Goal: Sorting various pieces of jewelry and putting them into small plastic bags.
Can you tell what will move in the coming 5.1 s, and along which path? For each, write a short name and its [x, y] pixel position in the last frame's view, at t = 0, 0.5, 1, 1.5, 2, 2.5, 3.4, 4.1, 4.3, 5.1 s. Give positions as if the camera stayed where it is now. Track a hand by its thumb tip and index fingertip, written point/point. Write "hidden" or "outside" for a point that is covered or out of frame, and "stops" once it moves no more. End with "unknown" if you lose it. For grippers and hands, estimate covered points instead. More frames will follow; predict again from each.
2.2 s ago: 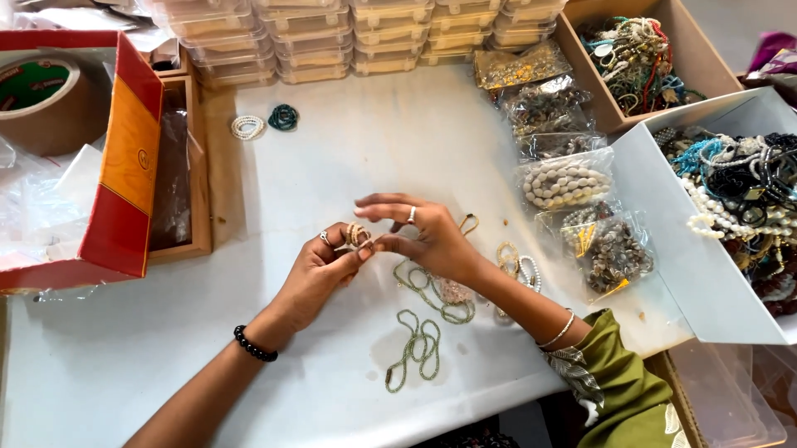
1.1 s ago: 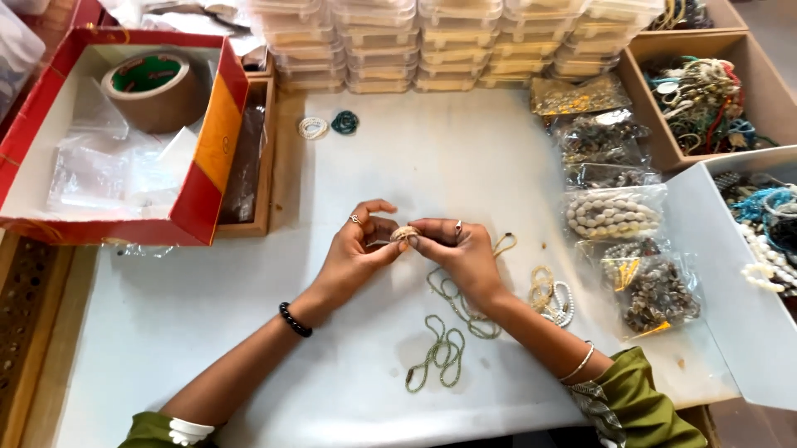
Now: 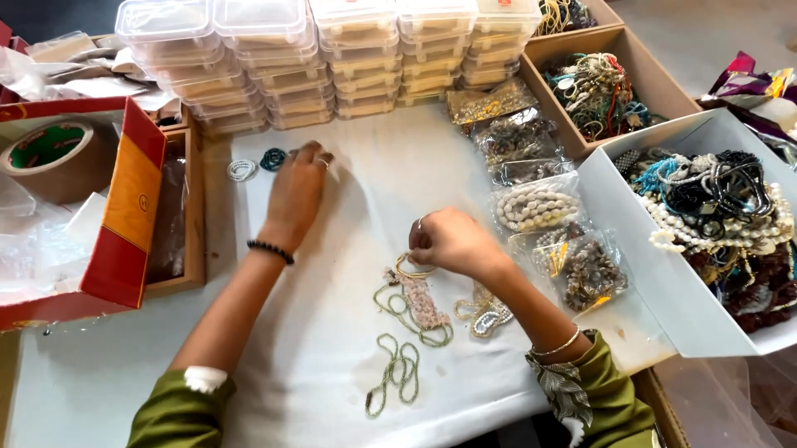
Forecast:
yellow bead strand: [412, 266] [360, 264] [334, 263] [363, 301] [334, 280] [310, 266] [343, 282] [338, 268] [351, 302] [351, 183]
left hand: [323, 177]/[334, 163] [369, 264]/[378, 254] [348, 264]/[361, 254] [380, 300]/[386, 297] [366, 279]/[371, 277] [322, 255]/[332, 248] [360, 280]/[363, 273] [341, 262]/[351, 259] [356, 286]/[364, 280] [322, 245]/[329, 246]
right hand: [416, 261]/[418, 249] [379, 253]/[377, 242] [368, 268]/[363, 249] [384, 275]/[380, 266] [376, 280]/[361, 278] [380, 263]/[358, 257] [378, 270]/[371, 264] [372, 267]/[369, 282] [384, 279]/[380, 294] [328, 265]/[315, 244]

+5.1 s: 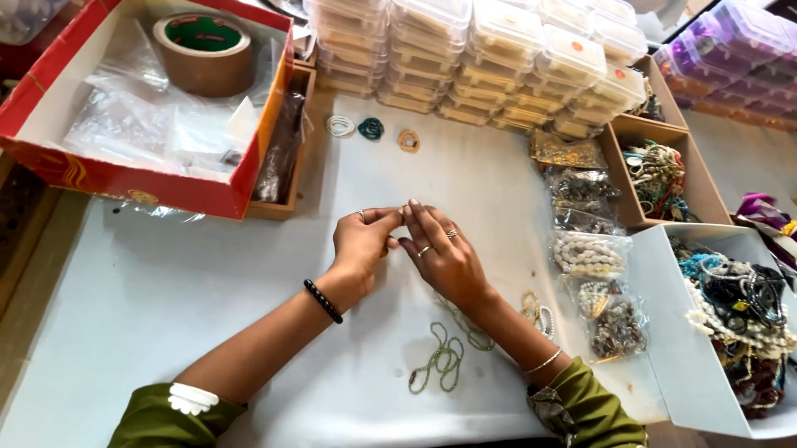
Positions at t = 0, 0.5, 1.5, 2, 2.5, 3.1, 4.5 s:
yellow bead strand: [446, 173] [442, 131] stops
pale pink bead strand: [478, 304] [478, 304] [475, 300] [458, 242] [426, 238] [445, 232] [456, 261]
left hand: [403, 213]/[404, 217] [419, 237]/[432, 226] [440, 281]/[443, 256] [441, 251]/[452, 254] [403, 212]/[438, 223] [422, 237]/[451, 236] [453, 287]/[454, 272]
right hand: [412, 233]/[410, 209] [448, 126]/[445, 122] [461, 280]/[456, 268] [479, 230]/[468, 230] [479, 239]/[477, 232] [464, 257]/[468, 247] [466, 257]/[465, 243]

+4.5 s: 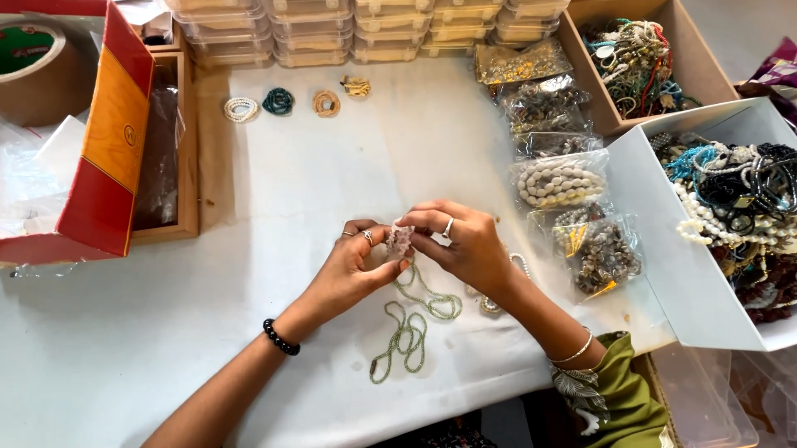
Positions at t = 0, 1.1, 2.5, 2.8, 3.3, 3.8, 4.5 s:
pale pink bead strand: [398, 241] hidden [417, 89] stops
green bead strand: [428, 296] [428, 296] [434, 281] [432, 274] [409, 253] [399, 245] [383, 235]
left hand: [406, 268]/[408, 249] [410, 94]/[405, 81] [403, 246]/[401, 224] [397, 255]/[400, 249] [364, 227]/[400, 241] [376, 233]/[405, 231] [363, 232]/[384, 243]
right hand: [411, 233]/[405, 218] [519, 164]/[508, 161] [414, 253]/[411, 242] [420, 226]/[417, 223] [433, 214]/[434, 208] [416, 239]/[414, 230] [463, 198]/[457, 204]

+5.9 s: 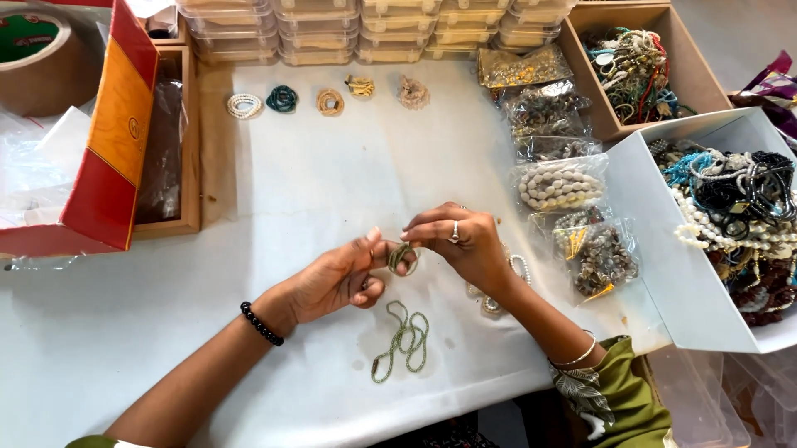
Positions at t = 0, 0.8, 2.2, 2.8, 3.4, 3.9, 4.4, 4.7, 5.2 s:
green bead strand: [401, 258] [394, 236] [465, 201] [523, 173] [522, 148] [545, 144] [532, 153] [525, 146] hidden
left hand: [373, 227]/[408, 259] [384, 251]/[383, 229] [432, 206]/[451, 143] [483, 187]/[473, 121] [482, 144]/[462, 118] [491, 158]/[478, 118] [489, 166]/[482, 121] [482, 159]/[481, 151] [464, 100]/[456, 98]
right hand: [417, 239]/[409, 231] [416, 250]/[405, 216] [447, 235]/[472, 145] [483, 190]/[514, 151] [494, 170]/[508, 139] [502, 174]/[515, 134] [508, 172]/[524, 145] [501, 161]/[515, 145] [525, 155]/[536, 130]

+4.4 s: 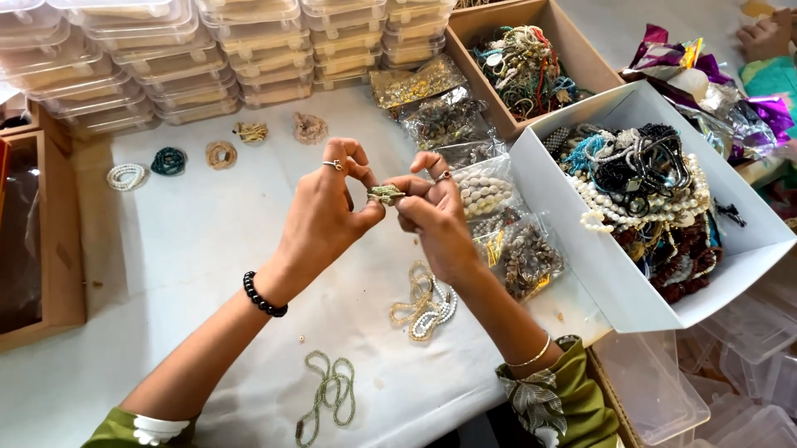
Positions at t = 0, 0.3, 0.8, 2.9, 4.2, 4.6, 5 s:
green bead strand: [385, 194] [388, 184] hidden [338, 119] stops
green bead strand: [327, 393] [327, 393] [327, 393] [327, 393] [320, 334] [335, 326] [294, 290]
left hand: [381, 201]/[359, 158] [377, 192]/[377, 184] [362, 131]/[356, 130] unknown
right hand: [404, 202]/[416, 171] [397, 191]/[410, 171] [420, 180]/[429, 152] [375, 389]/[364, 385] [337, 292]/[319, 287] [344, 286]/[339, 285] [336, 297]/[327, 295]

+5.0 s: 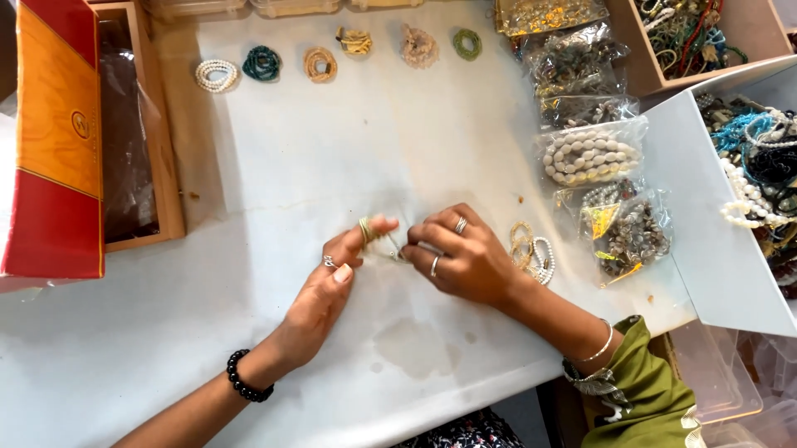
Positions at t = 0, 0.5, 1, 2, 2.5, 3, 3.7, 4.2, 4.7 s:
green bead strand: [377, 238] [402, 265] [401, 290] [377, 261] [380, 259] [380, 269] [368, 258] [385, 252] [377, 256]
left hand: [358, 277]/[391, 249] [396, 315]/[406, 280] [401, 308]/[400, 287] [353, 271]/[371, 281] [350, 274]/[377, 274] [367, 281]/[384, 280] [349, 263]/[366, 272] [372, 277]/[390, 245] [358, 271]/[363, 259]
right hand: [414, 251]/[409, 249] [419, 248]/[411, 243] [414, 252]/[415, 248] [442, 238]/[441, 234] [450, 208]/[442, 222] [437, 239]/[435, 226] [449, 240]/[442, 249] [396, 288]/[393, 278] [400, 283]/[395, 254]

